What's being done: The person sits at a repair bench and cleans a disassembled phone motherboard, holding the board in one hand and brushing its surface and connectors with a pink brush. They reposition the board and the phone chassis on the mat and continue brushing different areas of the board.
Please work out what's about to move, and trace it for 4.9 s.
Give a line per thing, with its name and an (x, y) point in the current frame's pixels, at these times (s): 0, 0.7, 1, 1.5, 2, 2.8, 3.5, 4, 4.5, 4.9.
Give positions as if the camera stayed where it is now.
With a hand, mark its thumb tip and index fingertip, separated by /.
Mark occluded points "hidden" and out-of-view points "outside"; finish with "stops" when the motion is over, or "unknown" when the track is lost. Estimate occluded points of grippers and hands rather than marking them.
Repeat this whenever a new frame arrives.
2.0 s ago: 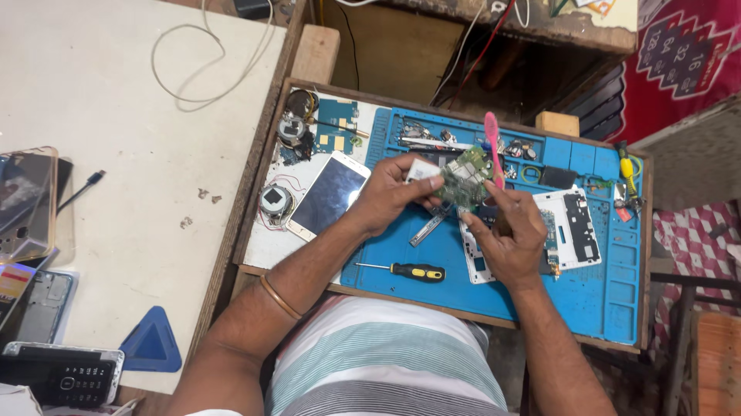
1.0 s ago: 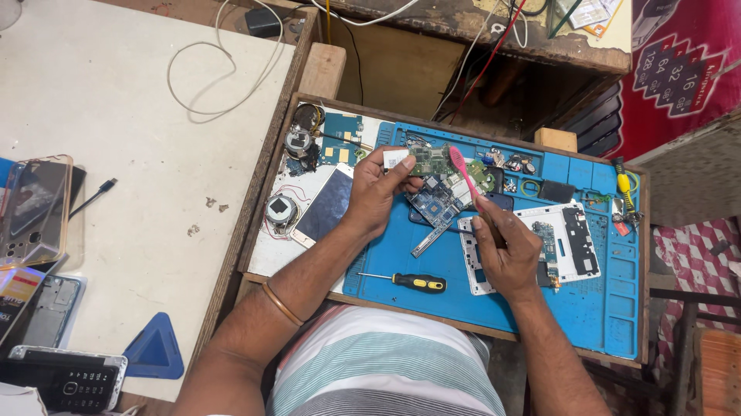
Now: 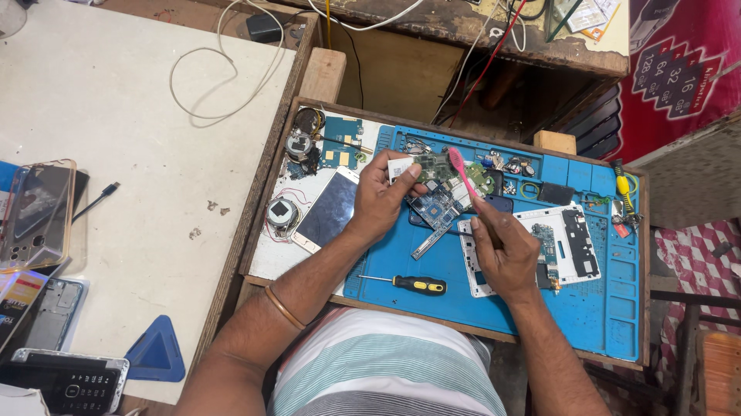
pink toothbrush: (467, 180) (452, 187) (436, 192) (434, 188) (444, 183) (439, 184) (457, 183) outside outside (183, 321)
small green circuit board with white-backed display: (421, 169) (407, 154) (416, 160) (416, 155) (420, 154) (423, 161) (421, 175) (362, 162) (350, 168) (340, 178)
left hand: (417, 167)/(417, 164) (396, 156)/(397, 154) (406, 161)/(407, 161) (405, 157)/(407, 158) (408, 157)/(414, 153) (408, 163)/(412, 156) (406, 172)/(411, 167) (341, 163)/(352, 156) (329, 168)/(341, 164) (329, 169)/(341, 161)
right hand: (474, 220)/(478, 196) (462, 224)/(464, 201) (455, 228)/(454, 206) (452, 227)/(449, 204) (462, 217)/(460, 196) (459, 225)/(457, 200) (473, 236)/(470, 212) outside unknown

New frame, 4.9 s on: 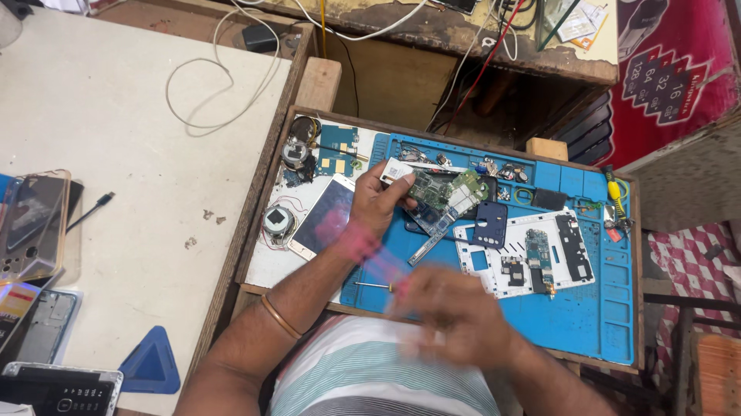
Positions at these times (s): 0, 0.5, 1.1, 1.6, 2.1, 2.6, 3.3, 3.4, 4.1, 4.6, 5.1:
pink toothbrush: (370, 254) (458, 181) (463, 180) (473, 178) (471, 179) (474, 181) (446, 198) (439, 199) stops
small green circuit board with white-backed display: (417, 185) (440, 227) (451, 223) (459, 222) (457, 223) (454, 224) (424, 184) (420, 174) (416, 163) (411, 157) (419, 166)
left hand: (411, 179)/(416, 174) (443, 226)/(444, 221) (445, 226)/(446, 217) (446, 224)/(446, 225) (447, 225)/(443, 230) (447, 223)/(445, 224) (418, 182)/(423, 180) (414, 175)/(419, 177) (406, 166)/(411, 173) (398, 161)/(403, 170) (409, 167)/(414, 174)
right hand: (417, 331)/(411, 312) (458, 229)/(453, 216) (465, 226)/(458, 223) (472, 222)/(466, 223) (469, 223)/(464, 225) (472, 224)/(464, 222) (452, 231)/(458, 205) (449, 233)/(452, 207) stops

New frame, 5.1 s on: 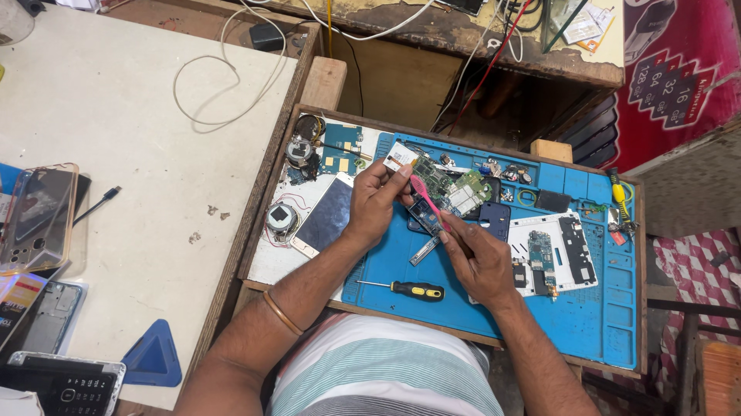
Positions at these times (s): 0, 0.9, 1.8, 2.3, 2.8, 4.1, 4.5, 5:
pink toothbrush: (432, 205) (444, 200) (451, 197) (521, 177) (517, 183) (565, 196) (595, 220) (557, 242)
small green circuit board with white-backed display: (416, 168) (412, 166) (428, 184) (410, 178) (376, 219) (388, 232) stops
blue and green L-shaped motherboard: (447, 203) (447, 203) (447, 203) (447, 203) (447, 203) (452, 205) (448, 242) (456, 237)
left hand: (405, 169)/(411, 176) (402, 168)/(408, 175) (418, 182)/(421, 189) (399, 174)/(395, 182) (370, 203)/(351, 200) (432, 226)/(437, 177) (421, 265)/(437, 229) (437, 259)/(449, 234)
right hand: (443, 237)/(445, 211) (453, 233)/(457, 208) (458, 233)/(463, 207) (500, 213)/(500, 199) (495, 219)/(500, 203) (541, 217)/(545, 204) (555, 251)/(571, 237) (521, 282)/(541, 272)

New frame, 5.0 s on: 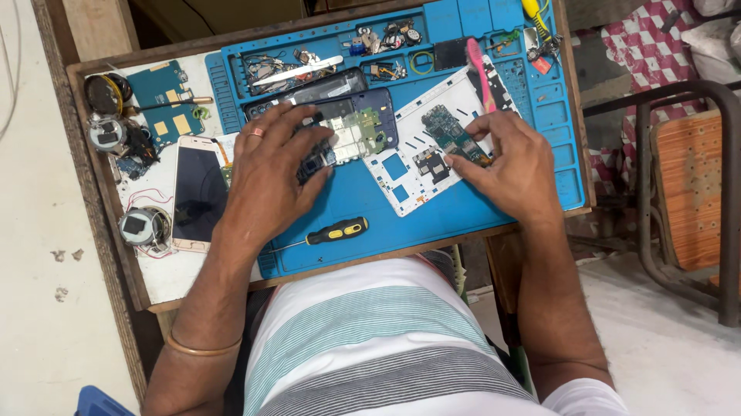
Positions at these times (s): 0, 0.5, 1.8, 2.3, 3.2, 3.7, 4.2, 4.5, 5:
pink toothbrush: (483, 81) (406, 58) (385, 73) (394, 71) (386, 75) stops
blue and green L-shaped motherboard: (337, 139) (278, 144) stops
teal circuit board with small black display: (459, 141) (371, 168) (339, 163) (338, 162) (334, 168) (337, 171) (333, 173) stops
left hand: (331, 178)/(329, 137) (368, 180)/(371, 139) (354, 158)/(358, 139) (357, 153)/(361, 129) (362, 150)/(368, 138) (363, 152)/(364, 132) (359, 154)/(359, 130) (357, 154)/(360, 134) (351, 142)/(356, 132)
right hand: (452, 157)/(474, 133) (411, 157)/(410, 122) (391, 144)/(386, 139) (391, 141)/(390, 136) (390, 147)/(391, 143) (386, 150)/(387, 143) (386, 152)/(385, 144) (385, 152)/(384, 145) (387, 145)/(388, 142)

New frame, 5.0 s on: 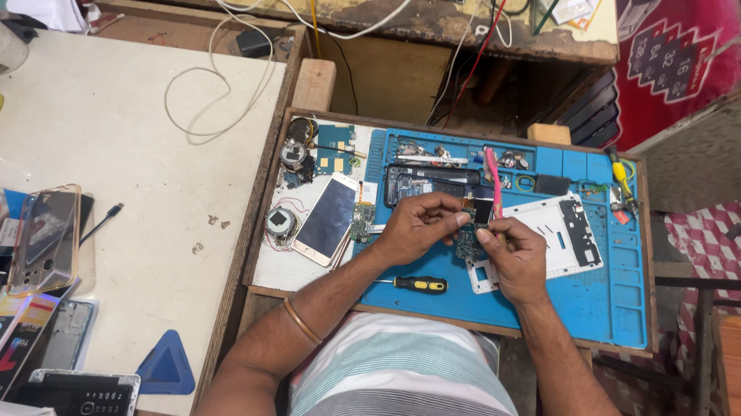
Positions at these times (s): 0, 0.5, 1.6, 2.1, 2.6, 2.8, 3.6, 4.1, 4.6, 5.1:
pink toothbrush: (497, 181) (496, 175) (462, 192) (455, 201) (451, 201) (448, 204) (446, 206) (448, 205) (453, 204) (494, 186)
teal circuit board with small black display: (472, 229) (474, 222) (425, 165) (436, 180) (436, 184) (433, 176) (432, 173) (426, 170) (421, 164) (440, 181)
left hand: (461, 219)/(464, 214) (460, 218)/(465, 205) (408, 156)/(408, 152) (422, 172)/(421, 165) (427, 176)/(425, 173) (418, 169)/(418, 165) (416, 168)/(415, 168) (413, 164)/(412, 163) (402, 159)/(400, 157) (421, 174)/(422, 170)
right hand: (484, 233)/(482, 232) (486, 226)/(482, 225) (471, 226)/(475, 200) (464, 232)/(468, 207) (463, 232)/(465, 209) (460, 236)/(461, 213) (460, 235)/(461, 214) (462, 235)/(462, 213) (465, 233)/(467, 210) (486, 224)/(487, 204)

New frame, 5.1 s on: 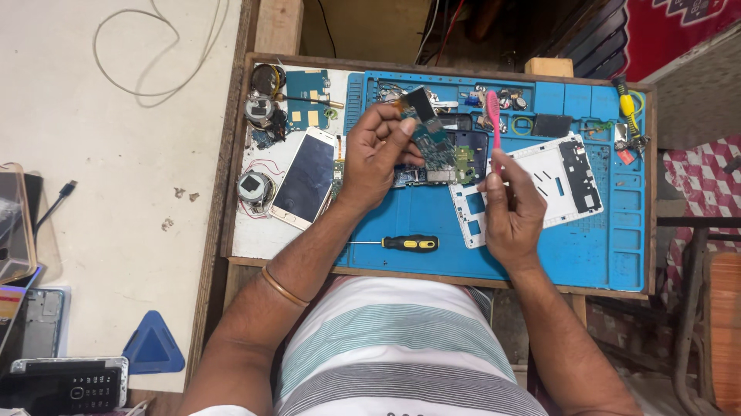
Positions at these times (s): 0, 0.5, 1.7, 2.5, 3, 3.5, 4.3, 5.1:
pink toothbrush: (497, 133) (480, 135) (504, 125) (503, 128) (477, 137) (469, 141) (479, 135) (494, 117)
teal circuit board with small black display: (431, 131) (451, 152) (460, 160) (460, 160) (450, 157) (457, 184) (461, 183) (471, 158)
left hand: (408, 123)/(408, 118) (428, 145)/(430, 139) (445, 165)/(444, 131) (445, 164)/(446, 140) (439, 152)/(437, 114) (449, 178)/(456, 135) (450, 174)/(455, 158) (455, 155)/(460, 131)
right hand: (487, 179)/(488, 156) (476, 187)/(470, 185) (503, 173)/(489, 178) (496, 176)/(489, 176) (472, 189)/(472, 184) (467, 190)/(464, 190) (474, 186)/(469, 182) (476, 170)/(485, 167)

